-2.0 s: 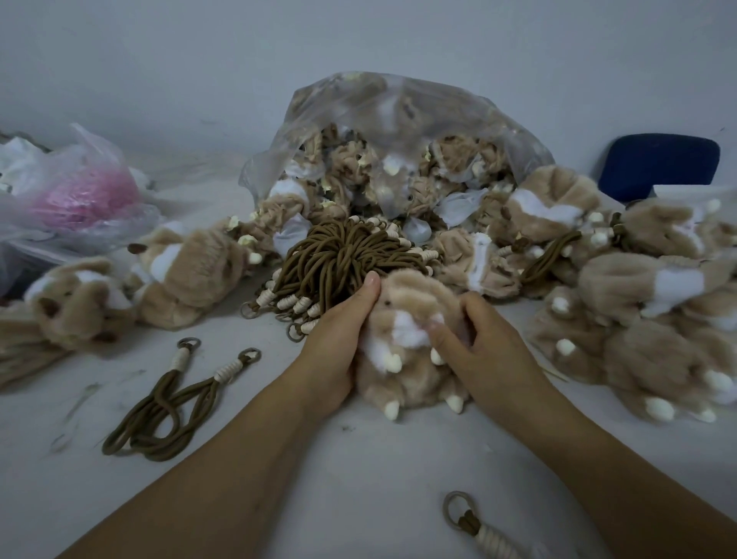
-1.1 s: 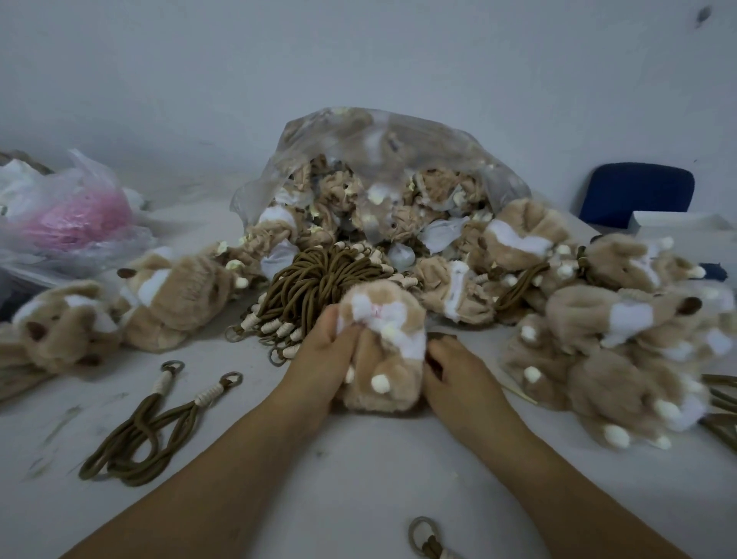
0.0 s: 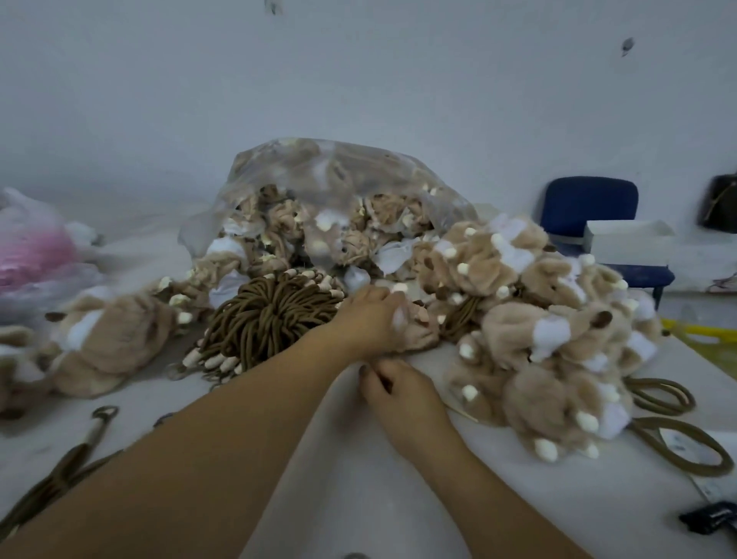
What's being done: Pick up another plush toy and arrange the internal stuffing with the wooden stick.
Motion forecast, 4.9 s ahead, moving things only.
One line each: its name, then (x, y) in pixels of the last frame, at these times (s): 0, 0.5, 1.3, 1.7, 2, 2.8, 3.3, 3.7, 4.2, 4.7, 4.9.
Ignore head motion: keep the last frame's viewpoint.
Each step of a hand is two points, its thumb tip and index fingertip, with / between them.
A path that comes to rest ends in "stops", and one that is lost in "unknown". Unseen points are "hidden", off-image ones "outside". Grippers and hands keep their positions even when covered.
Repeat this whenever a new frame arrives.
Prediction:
tan plush hamster with white lining: (412, 322) (346, 314) (325, 366) (351, 353) (352, 359) (358, 361) (349, 353) (349, 360) (377, 345) (353, 359) (358, 363)
left hand: (399, 324)/(399, 291) (332, 320)/(351, 320) (286, 330)/(339, 340) (357, 371)/(353, 344) (328, 363)/(332, 371) (330, 367)/(318, 380) (336, 369)/(348, 352) (330, 366)/(342, 371) (345, 372)/(331, 382) (339, 370)/(342, 347) (340, 373)/(338, 351)
right hand: (363, 368)/(374, 398) (351, 357)/(359, 358) (338, 366)/(349, 366) (368, 354)/(375, 382) (371, 355)/(384, 388) (365, 371)/(375, 399) (339, 375)/(354, 357) (346, 381)/(340, 384) (385, 358)/(400, 368) (352, 381)/(357, 381) (351, 384)/(355, 369)

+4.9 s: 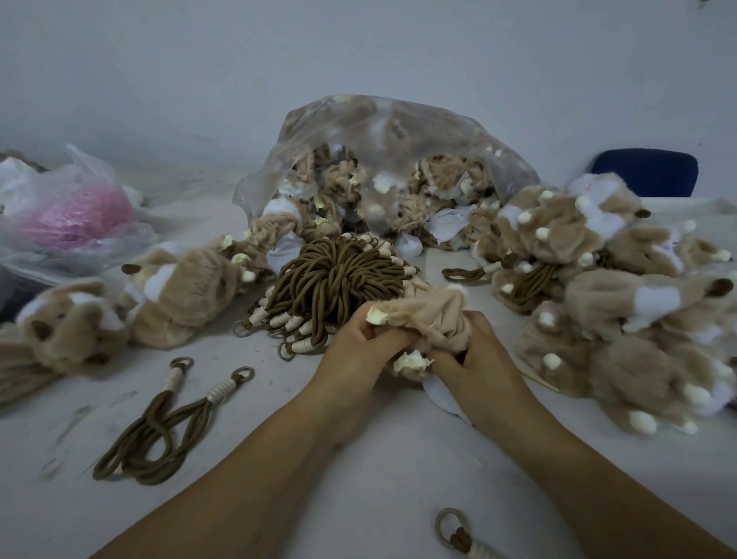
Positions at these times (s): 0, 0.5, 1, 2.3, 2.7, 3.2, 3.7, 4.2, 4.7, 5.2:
tan plush hamster with white lining: (430, 326) (418, 325) (423, 326) (404, 326) (412, 335) (416, 328) (452, 320) (430, 346) (432, 334) (449, 329)
left hand: (422, 333)/(418, 311) (410, 322)/(424, 317) (424, 341)/(436, 325) (403, 315)/(429, 308) (404, 322)/(422, 317) (422, 315)/(428, 288) (442, 349)/(446, 278) (440, 371)/(443, 299) (400, 336)/(387, 339) (427, 342)/(416, 302)
right hand: (424, 346)/(430, 331) (432, 343)/(440, 345) (439, 340)/(440, 335) (423, 336)/(407, 330) (411, 340)/(418, 317) (417, 364)/(422, 339) (436, 332)/(445, 306) (414, 346)/(409, 317) (447, 338)/(474, 348) (446, 312)/(440, 307)

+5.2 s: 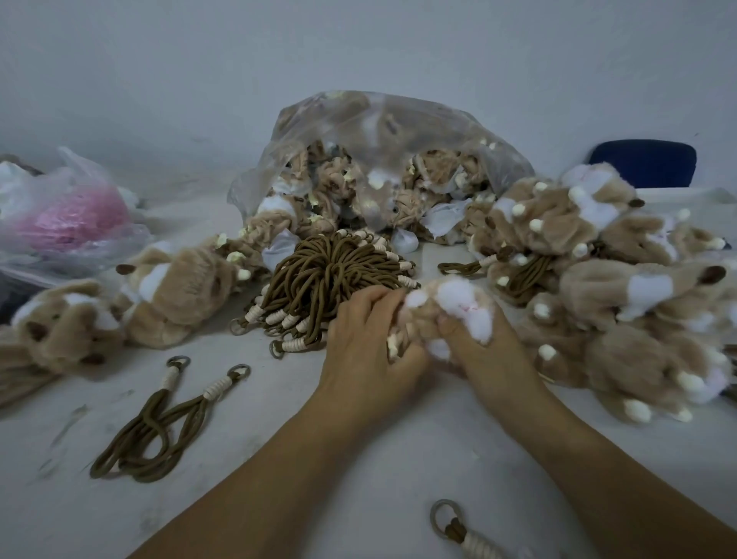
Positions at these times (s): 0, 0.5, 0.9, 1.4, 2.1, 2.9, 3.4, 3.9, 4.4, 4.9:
tan plush hamster with white lining: (443, 322) (404, 325) (399, 331) (442, 335) (471, 338) (439, 330) (398, 338) (424, 315) (406, 326) (423, 338)
left hand: (421, 335)/(410, 296) (371, 302)/(354, 299) (358, 309)/(363, 299) (400, 325)/(398, 326) (452, 354)/(461, 379) (429, 345)/(416, 331) (384, 317)/(380, 321) (397, 301)/(394, 279) (400, 335)/(390, 320) (453, 360)/(448, 330)
right hand: (439, 305)/(434, 300) (436, 372)/(436, 335) unknown

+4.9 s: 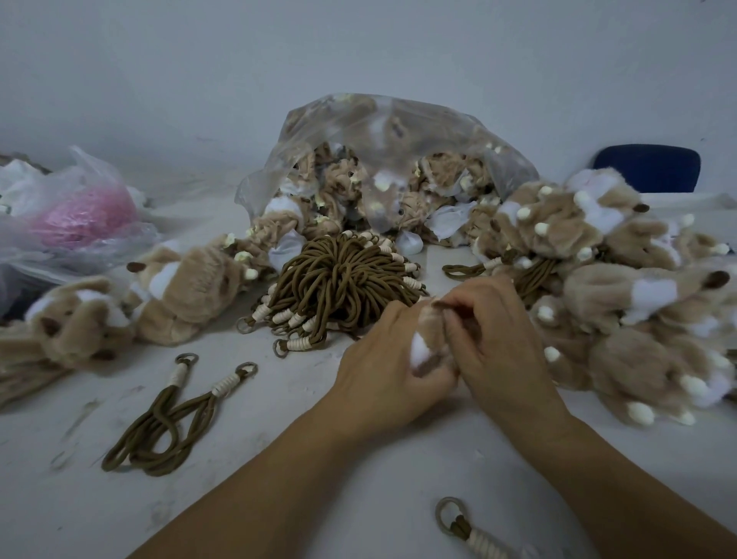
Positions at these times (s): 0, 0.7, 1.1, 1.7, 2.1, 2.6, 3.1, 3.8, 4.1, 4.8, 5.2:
tan plush hamster with white lining: (428, 339) (349, 298) (327, 293) (312, 288) (325, 290) (400, 318) (388, 324) (403, 326) (388, 317) (389, 317) (378, 336)
thin wooden stick: hidden (439, 313) (416, 322) (395, 319) (399, 327) hidden hidden hidden hidden hidden hidden
left hand: (458, 361)/(454, 331) (312, 272)/(359, 270) (291, 274)/(331, 263) (273, 278)/(310, 262) (287, 276)/(327, 263) (403, 337)/(413, 308) (361, 298)/(388, 288) (393, 325)/(405, 301) (341, 274)/(389, 275) (333, 275)/(382, 278) (353, 320)/(373, 330)
right hand: (447, 306)/(443, 304) (457, 323)/(472, 338) (438, 336)/(466, 362) (438, 349)/(491, 373) (430, 348)/(484, 373) (442, 330)/(448, 354) (437, 340)/(454, 362) (449, 336)/(444, 352) (442, 336)/(445, 359) (440, 334)/(448, 362) (423, 363)/(465, 371)

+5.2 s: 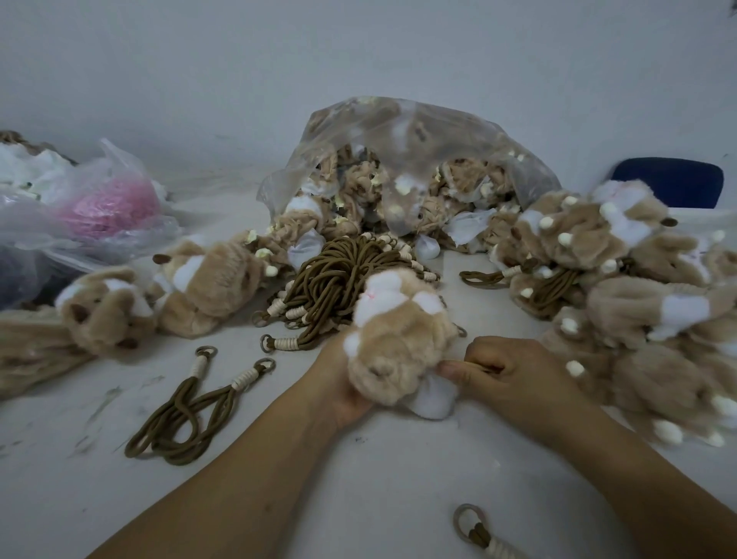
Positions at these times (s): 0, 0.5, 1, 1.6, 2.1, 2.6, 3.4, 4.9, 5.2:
tan plush hamster with white lining: (397, 339) (421, 296) (416, 295) (431, 302) (427, 302) (420, 298) (405, 303) (404, 307) (413, 312)
thin wooden stick: hidden (465, 327) (458, 322) (463, 330) (462, 327) (459, 327) (446, 337) (450, 342) hidden
left hand: (372, 322)/(393, 333) (440, 303)/(383, 238) (404, 294)/(402, 252) (406, 298)/(421, 284) (401, 297)/(423, 287) (395, 300)/(416, 280) (380, 291)/(392, 283) (371, 281)/(397, 285) (393, 293)/(402, 294)
right hand: (445, 368)/(485, 379) (468, 332)/(507, 369) (464, 331)/(509, 361) (459, 341)/(485, 375) (469, 338)/(505, 370) (467, 336)/(510, 368) (452, 347)/(489, 376) (450, 351)/(507, 377) (453, 355)/(502, 379)

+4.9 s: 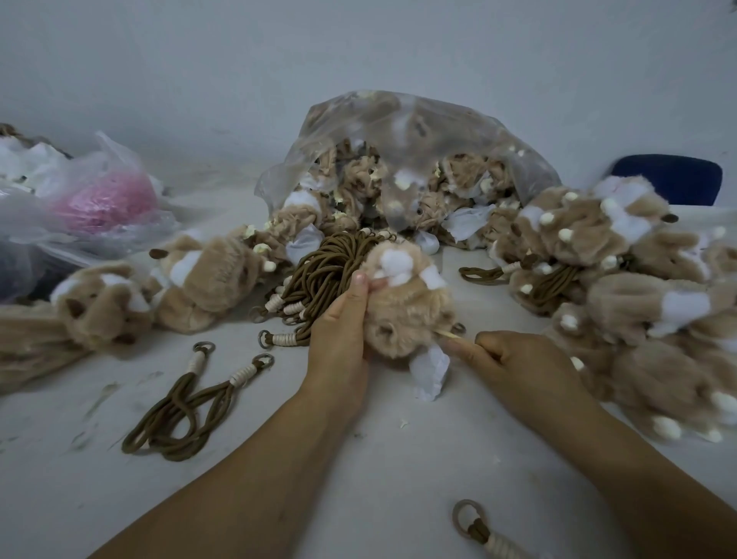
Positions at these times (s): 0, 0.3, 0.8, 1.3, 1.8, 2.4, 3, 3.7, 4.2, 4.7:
tan plush hamster with white lining: (403, 302) (412, 307) (429, 323) (428, 324) (413, 312) (424, 312) (405, 283) (421, 322) (416, 323) (430, 316)
thin wooden stick: (449, 337) hidden hidden hidden hidden hidden (466, 305) (458, 331) (456, 330) (464, 320)
left hand: (370, 275)/(397, 280) (393, 287)/(401, 289) (410, 288)/(434, 300) (394, 283)/(426, 297) (376, 275)/(413, 285) (392, 283)/(426, 295) (384, 283)/(403, 274) (399, 318)/(398, 271) (375, 293)/(391, 299) (396, 290)/(413, 283)
right hand: (449, 346)/(505, 372) (452, 350)/(501, 374) (440, 348)/(474, 386) (447, 352)/(478, 378) (441, 347)/(453, 379) (437, 346)/(443, 382) (472, 314)/(508, 364) (457, 336)/(504, 370) (464, 337)/(516, 362) (467, 331)/(514, 359)

